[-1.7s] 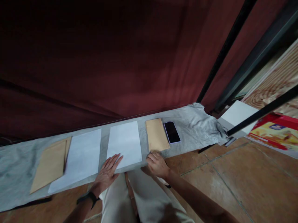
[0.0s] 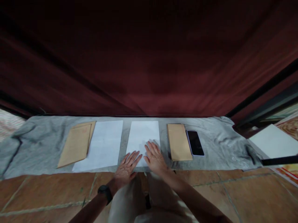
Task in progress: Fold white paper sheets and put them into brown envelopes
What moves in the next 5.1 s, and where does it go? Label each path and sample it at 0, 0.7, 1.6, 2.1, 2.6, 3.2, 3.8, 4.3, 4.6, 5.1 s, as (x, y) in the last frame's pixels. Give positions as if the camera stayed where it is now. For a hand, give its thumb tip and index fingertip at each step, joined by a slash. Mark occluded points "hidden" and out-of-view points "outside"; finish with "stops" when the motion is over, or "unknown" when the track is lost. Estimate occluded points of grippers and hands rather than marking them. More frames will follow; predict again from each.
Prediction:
left hand: (133, 170)/(142, 157) (141, 166)/(142, 154) (140, 147)/(137, 137) (141, 140)/(142, 132) (141, 135)/(140, 128) (141, 150)/(140, 140) (136, 177)/(136, 161) (136, 174)/(145, 165) (138, 176)/(145, 165) (138, 168)/(143, 160)
right hand: (147, 157)/(146, 146) (147, 148)/(147, 140) (148, 146)/(150, 138) (146, 133)/(146, 128) (148, 131)/(149, 125) (146, 142)/(147, 134) (153, 168)/(152, 156) (151, 172)/(149, 161) (154, 170)/(152, 160) (154, 168)/(152, 159)

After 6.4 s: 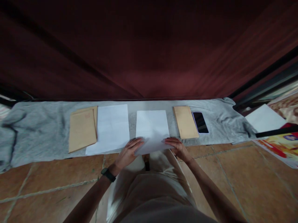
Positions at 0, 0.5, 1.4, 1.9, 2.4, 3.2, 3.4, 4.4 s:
white paper sheet: (152, 131) (151, 127) (151, 124) stops
left hand: (138, 150)/(145, 144) (141, 142)/(141, 142) (140, 129)/(139, 133) (140, 125)/(138, 129) (139, 125)/(138, 128) (138, 125)/(137, 126) (138, 123)/(137, 125) (138, 122)/(137, 124)
right hand: (170, 146)/(164, 143) (168, 141)/(165, 139) (166, 128)/(166, 132) (166, 125)/(167, 129) (165, 123)/(166, 127) (164, 121)/(166, 125) (164, 120)/(166, 124) (166, 123)/(167, 125)

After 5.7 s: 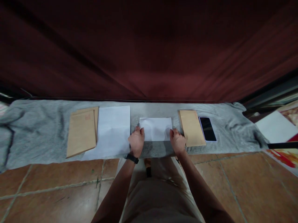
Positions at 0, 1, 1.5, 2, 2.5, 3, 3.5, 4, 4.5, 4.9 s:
left hand: (142, 129)/(139, 131) (145, 137)/(147, 129) (158, 142)/(156, 132) (153, 142)/(155, 132) (150, 144)/(145, 134) (158, 132)/(156, 122) (155, 131)/(154, 122) (153, 130)/(149, 122) (150, 138)/(147, 129) (150, 140)/(148, 130)
right hand: (172, 132)/(174, 133) (166, 134)/(165, 127) (166, 134)/(165, 127) (155, 137)/(154, 129) (164, 137)/(165, 129) (165, 137)/(166, 129) (157, 130)/(157, 123) (159, 130)/(160, 122) (164, 131)/(165, 123) (157, 142)/(156, 133)

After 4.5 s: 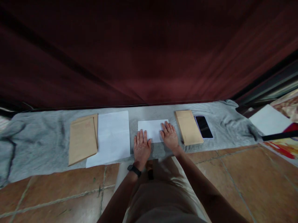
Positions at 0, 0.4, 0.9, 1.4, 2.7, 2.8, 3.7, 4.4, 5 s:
left hand: (149, 140)/(145, 131) (149, 141)/(147, 133) (149, 142)/(147, 133) (149, 142)/(147, 133) (150, 141)/(148, 132) (150, 141)/(148, 132) (149, 142)/(148, 133) (149, 142)/(147, 133) (154, 137)/(153, 128)
right hand: (162, 132)/(162, 124) (156, 143)/(155, 135) (156, 144)/(155, 135) (156, 143)/(156, 135) (157, 143)/(157, 135) (157, 143)/(157, 135) (157, 143)/(156, 136) (157, 144)/(156, 136) (155, 136)/(153, 127)

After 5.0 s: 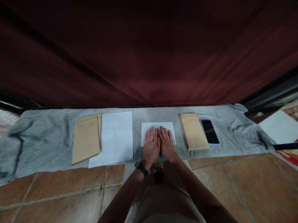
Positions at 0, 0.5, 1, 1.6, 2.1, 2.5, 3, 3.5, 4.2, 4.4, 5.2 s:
left hand: (157, 140)/(156, 130) (164, 141)/(160, 130) (161, 142)/(160, 133) (159, 142)/(158, 133) (160, 133)/(159, 125) (157, 133)/(153, 125) (153, 138)/(148, 129) (157, 152)/(155, 141) (152, 145)/(151, 139) (154, 146)/(152, 139) (158, 143)/(156, 134)
right hand: (159, 139)/(157, 130) (162, 140)/(159, 131) (170, 141)/(170, 132) (163, 133)/(162, 126) (164, 134)/(162, 126) (163, 135)/(163, 127) (168, 135)/(170, 127) (161, 146)/(160, 137) (171, 136)/(173, 129) (174, 134)/(174, 131) (173, 133)/(171, 133)

